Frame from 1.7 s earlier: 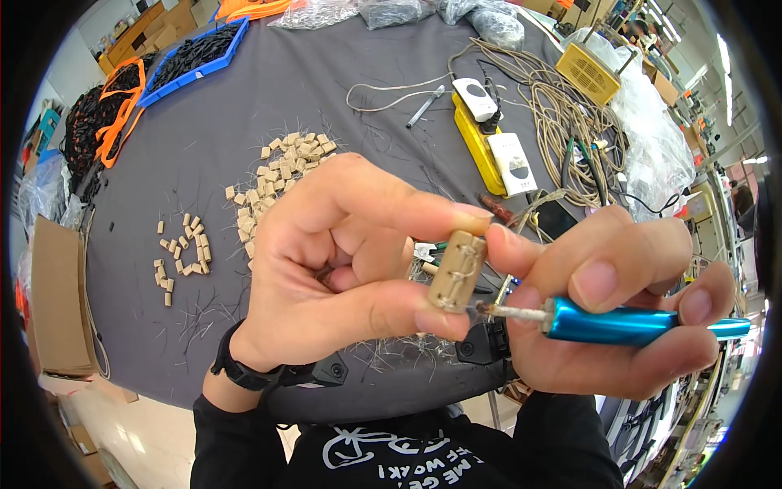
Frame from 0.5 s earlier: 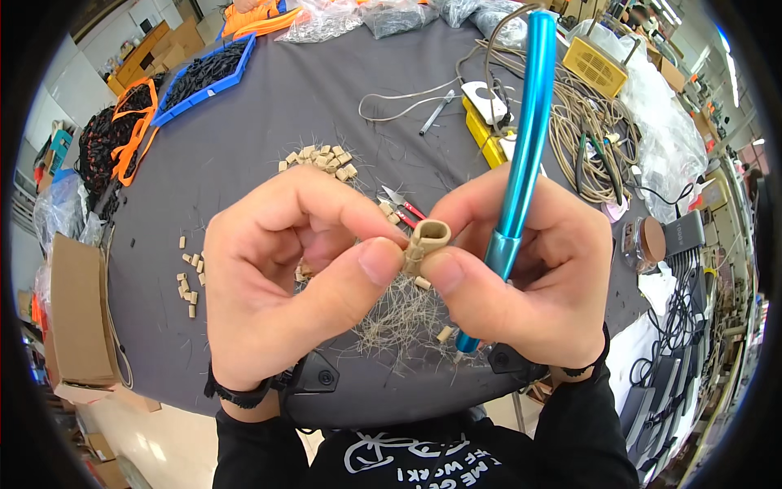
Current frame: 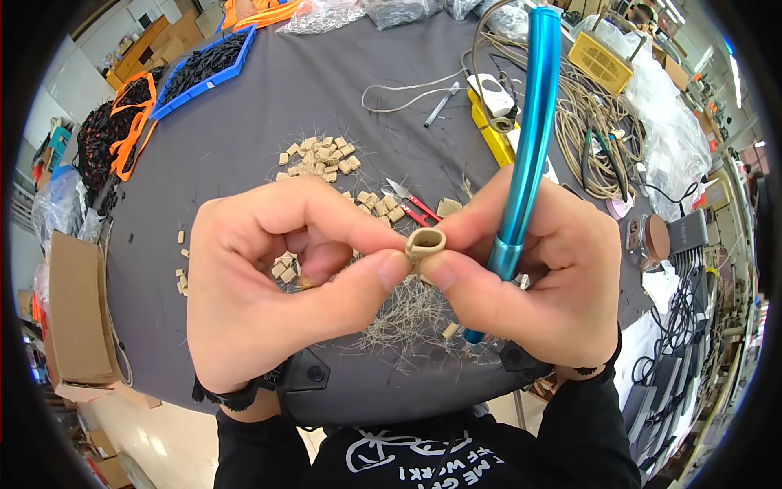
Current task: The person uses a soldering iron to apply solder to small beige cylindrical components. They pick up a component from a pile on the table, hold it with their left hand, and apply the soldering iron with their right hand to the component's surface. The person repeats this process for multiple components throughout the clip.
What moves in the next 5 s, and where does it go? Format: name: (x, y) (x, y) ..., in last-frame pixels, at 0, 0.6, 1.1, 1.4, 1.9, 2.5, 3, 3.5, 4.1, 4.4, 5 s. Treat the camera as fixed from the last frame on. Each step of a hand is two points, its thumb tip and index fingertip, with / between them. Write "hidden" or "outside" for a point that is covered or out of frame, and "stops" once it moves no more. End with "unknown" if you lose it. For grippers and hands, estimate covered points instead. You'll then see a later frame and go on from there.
small beige stitched tube: (424, 247) (413, 245) (410, 253) (399, 225) (421, 241) (421, 239) (419, 239) stops
blue soldering iron: (525, 181) (516, 180) (492, 183) (644, 251) (610, 273) (605, 258) (601, 257) (596, 256) (589, 253) stops
left hand: (392, 270)/(371, 252) (400, 278)/(379, 251) (421, 277)/(359, 250) (387, 248)/(337, 231) (408, 266)/(350, 252) (407, 258)/(347, 251) (402, 260)/(350, 249) (410, 258)/(352, 248) stops
right hand: (438, 278)/(453, 251) (433, 255)/(450, 247) (435, 242)/(458, 245) (701, 169)/(647, 157) (703, 342)/(666, 239) (702, 309)/(659, 222) (707, 308)/(660, 223) (705, 300)/(659, 225) (707, 299)/(657, 213) (705, 300)/(653, 220) (704, 297)/(652, 223)

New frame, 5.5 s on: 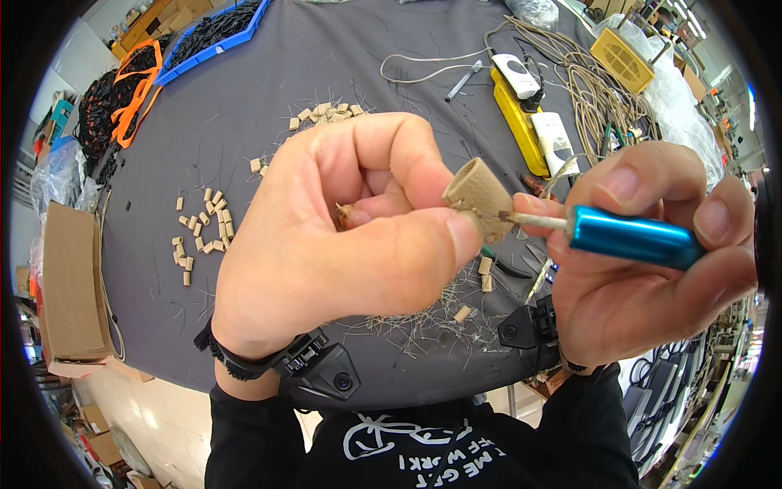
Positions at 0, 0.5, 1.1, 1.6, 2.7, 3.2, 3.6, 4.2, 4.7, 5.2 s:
small beige stitched tube: (480, 199) (479, 197) (438, 161) (453, 182) (415, 195) (414, 218) (427, 234) (451, 222) (460, 226) (459, 227)
blue soldering iron: (648, 240) (647, 227) (534, 139) (519, 152) (494, 140) (496, 142) (547, 152) (656, 253) (653, 283) (656, 263)
left hand: (478, 219)/(386, 205) (486, 222)/(395, 205) (421, 191)/(391, 182) (414, 210)/(403, 209) (382, 235)/(369, 218) (377, 264)/(372, 226) (402, 272)/(368, 230) (464, 257)/(392, 212) (456, 258)/(389, 208) (453, 260)/(379, 206)
right hand: (743, 293)/(717, 205) (746, 269)/(713, 188) (471, 183)/(466, 170) (472, 197)/(470, 189) (444, 223)/(446, 204) (443, 244)/(443, 222) (460, 275)/(465, 229) (745, 219)/(711, 149) unknown

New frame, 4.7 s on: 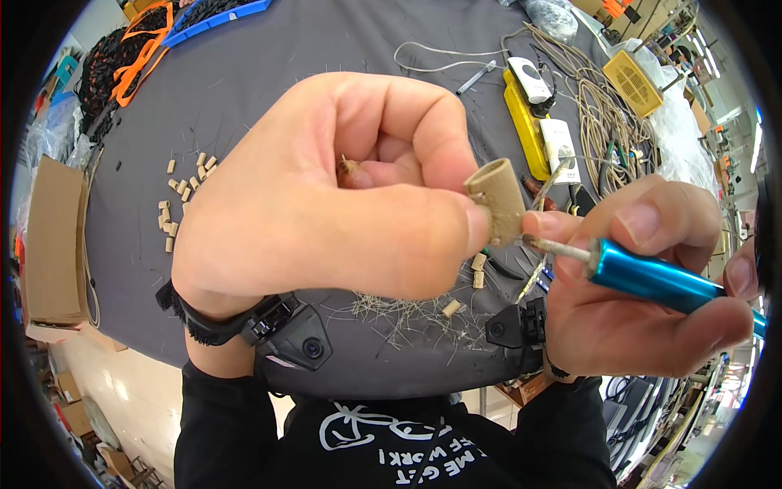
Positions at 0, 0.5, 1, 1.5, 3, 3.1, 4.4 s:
small beige stitched tube: (497, 200) (499, 200) (496, 201) (496, 200) (473, 185) (473, 187) (497, 199)
blue soldering iron: (666, 284) (669, 265) (665, 265) (665, 257) (652, 222) (655, 223) (664, 239)
left hand: (496, 231)/(417, 175) (495, 232)/(407, 170) (484, 229)/(405, 173) (480, 230)/(404, 176) (454, 216)/(385, 170) (455, 218)/(385, 171) (489, 225)/(397, 170)

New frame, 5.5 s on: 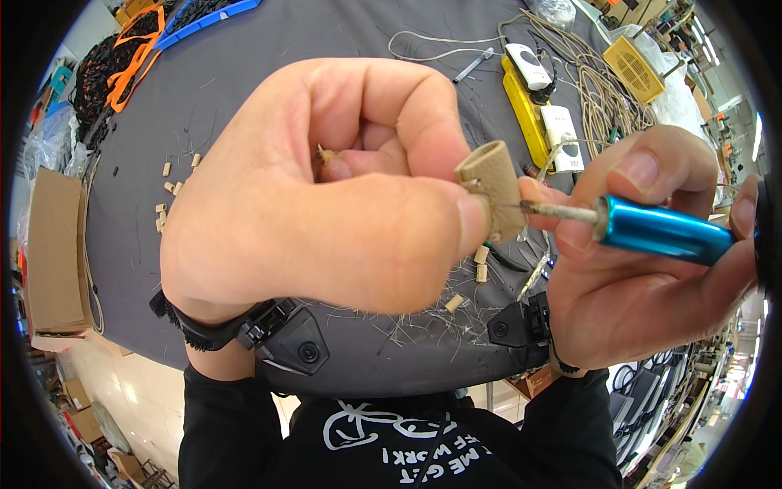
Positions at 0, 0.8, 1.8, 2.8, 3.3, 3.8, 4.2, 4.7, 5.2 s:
small beige stitched tube: (492, 192) (489, 191) (478, 208) (542, 184) (524, 183) (549, 218) (559, 230) (562, 241) (571, 238)
blue soldering iron: (678, 233) (673, 235) (623, 155) (658, 157) (641, 152) (657, 156) (668, 165) (672, 167) (690, 167)
left hand: (483, 226)/(381, 163) (481, 223)/(385, 163) (492, 227)/(417, 162) (538, 155)/(504, 172) (565, 170)/(502, 168) (674, 206)/(511, 206) (677, 179)/(508, 217) (651, 186)/(527, 223) (512, 203)/(545, 211)
right hand: (757, 264)/(651, 157) (743, 247)/(664, 150) (483, 264)/(478, 137) (504, 249)/(547, 88) (484, 241)/(537, 110) (489, 267)/(537, 131) (500, 300)/(559, 131) (507, 298)/(564, 125) (617, 315)/(632, 115)

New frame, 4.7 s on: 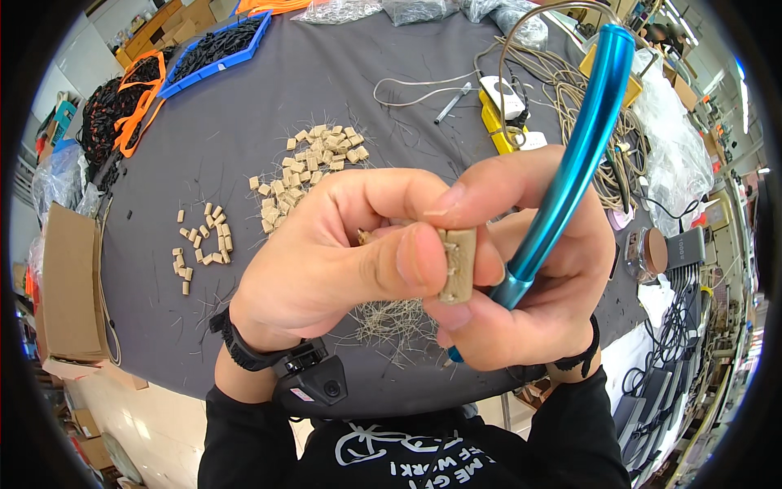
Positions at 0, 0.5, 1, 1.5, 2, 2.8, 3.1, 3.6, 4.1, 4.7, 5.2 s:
small beige stitched tube: (456, 265) (455, 264) (462, 250) (466, 252) (467, 254) (465, 254) (464, 254) (465, 254) (442, 223) (428, 208) (430, 206)
blue soldering iron: (565, 192) (566, 192) (658, 247) (643, 271) (644, 279) (644, 280) (643, 281) (640, 279) (615, 256) (598, 222) (601, 221)
left hand: (418, 241)/(448, 255) (393, 250)/(455, 245) (430, 240)/(436, 248) (425, 242)/(435, 245) (447, 245)/(452, 244) (416, 251)/(447, 243) (416, 251)/(447, 243) (419, 242)/(447, 243) (382, 204)/(443, 216) (342, 189)/(431, 223) (354, 196)/(443, 213)
right hand: (439, 308)/(453, 187) (510, 314)/(505, 167) (730, 249)/(693, 189) (724, 313)/(703, 236) (721, 326)/(696, 232) (723, 337)/(689, 238) (722, 340)/(690, 241) (727, 328)/(696, 237) (657, 233)/(596, 168) (539, 265)/(497, 170) (499, 278)/(480, 159)

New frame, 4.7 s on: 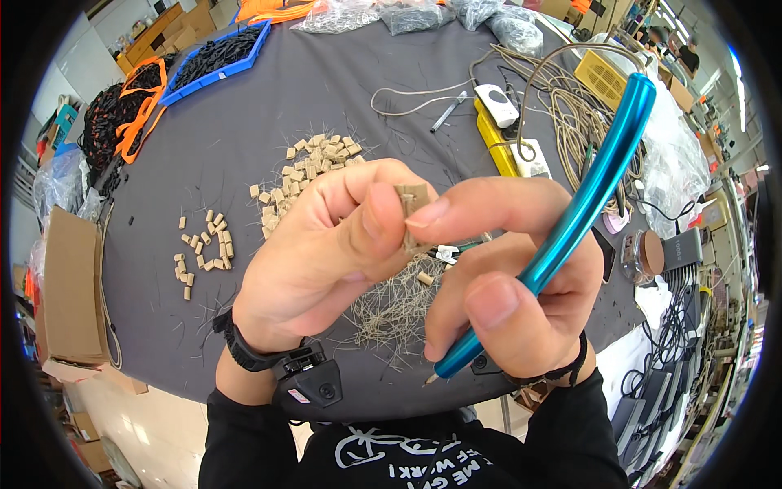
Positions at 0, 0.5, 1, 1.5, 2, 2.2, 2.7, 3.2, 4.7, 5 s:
small beige stitched tube: (414, 214) (416, 212) (438, 251) (435, 258) (432, 217) (442, 230) (456, 221) (460, 212) (450, 200) (447, 199)
blue soldering iron: (574, 224) (577, 222) (551, 211) (570, 197) (621, 220) (636, 278) (630, 289) (619, 286) (579, 267) (580, 269)
left hand: (336, 197)/(419, 228) (347, 204)/(429, 218) (379, 239)/(453, 244) (423, 277)/(414, 239) (402, 222)/(409, 163) (401, 224)/(404, 174) (383, 225)/(405, 168) (383, 205)/(414, 165) (392, 199)/(404, 159) (386, 199)/(407, 160)
right hand: (517, 264)/(479, 178) (480, 277)/(464, 168) (436, 299)/(426, 175) (448, 277)/(439, 201) (559, 250)/(544, 142) (665, 244)/(649, 162) (720, 344)/(607, 206) (709, 358)/(631, 196) (656, 370)/(680, 221) (652, 376)/(700, 239)

